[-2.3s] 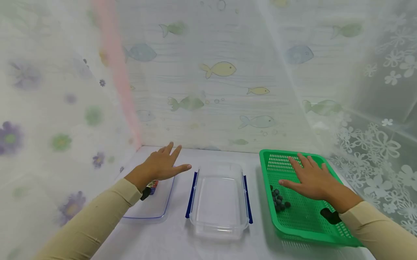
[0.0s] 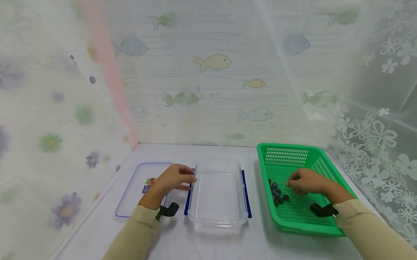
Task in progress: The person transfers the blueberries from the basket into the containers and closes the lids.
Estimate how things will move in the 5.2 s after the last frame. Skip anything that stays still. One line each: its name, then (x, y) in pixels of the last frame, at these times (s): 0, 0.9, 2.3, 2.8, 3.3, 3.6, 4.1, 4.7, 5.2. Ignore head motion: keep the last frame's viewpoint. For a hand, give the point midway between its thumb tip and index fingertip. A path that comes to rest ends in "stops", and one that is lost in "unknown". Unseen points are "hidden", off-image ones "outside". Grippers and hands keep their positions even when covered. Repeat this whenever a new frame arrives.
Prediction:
blueberry: (286, 197) (286, 198) (280, 183) (267, 178) (254, 175) (245, 176) (237, 175) (236, 177) (208, 212)
right hand: (285, 186) (285, 195) (275, 183) (265, 178) (253, 175) (244, 175) (236, 175) stops

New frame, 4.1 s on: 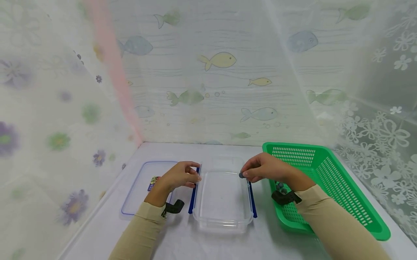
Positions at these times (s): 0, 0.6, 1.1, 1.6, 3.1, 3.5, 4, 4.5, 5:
blueberry: (242, 175) (241, 177) (213, 211) stops
right hand: (241, 175) (240, 176) (240, 176) (244, 171) (282, 182) (284, 187) stops

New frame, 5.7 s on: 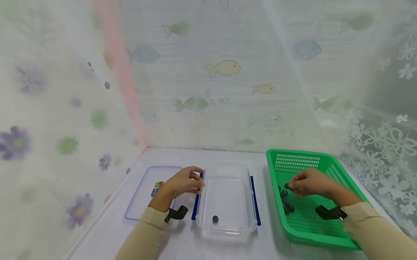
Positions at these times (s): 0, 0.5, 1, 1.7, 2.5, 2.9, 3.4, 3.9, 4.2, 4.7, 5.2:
blueberry: (287, 186) (284, 176) (263, 174) (245, 179) stops
right hand: (287, 186) (284, 176) (264, 174) (247, 179) (247, 180) (252, 181) (269, 182) (286, 186) (293, 190) (295, 195) (295, 201)

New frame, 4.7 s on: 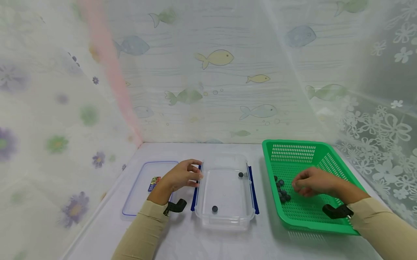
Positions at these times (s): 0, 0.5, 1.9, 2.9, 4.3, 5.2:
blueberry: (288, 198) (288, 198) (286, 196) (283, 170) (237, 164) (222, 188)
right hand: (291, 185) (291, 192) (287, 196) (281, 170) (235, 163) (232, 169)

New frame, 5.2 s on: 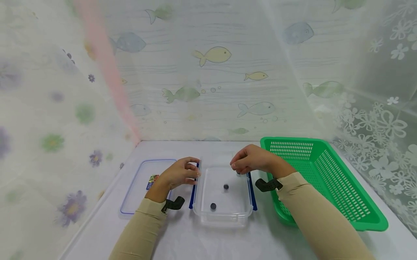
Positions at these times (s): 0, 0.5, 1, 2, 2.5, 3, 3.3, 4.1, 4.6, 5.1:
blueberry: hidden hidden hidden hidden hidden hidden hidden (280, 190) (284, 188) (284, 178)
right hand: (230, 167) (233, 168) (254, 171) (310, 185) (306, 195) (290, 192) (284, 190) (281, 191) (281, 188) (280, 178)

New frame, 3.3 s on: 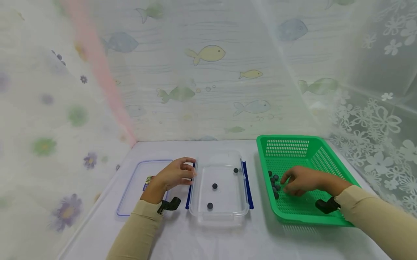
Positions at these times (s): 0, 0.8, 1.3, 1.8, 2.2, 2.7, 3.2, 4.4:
blueberry: hidden (277, 188) (280, 186) (279, 177) (276, 166) (264, 160) (248, 163) (242, 170)
right hand: (280, 188) (277, 189) (278, 187) (276, 177) (273, 166) (262, 159) (248, 161) (243, 169)

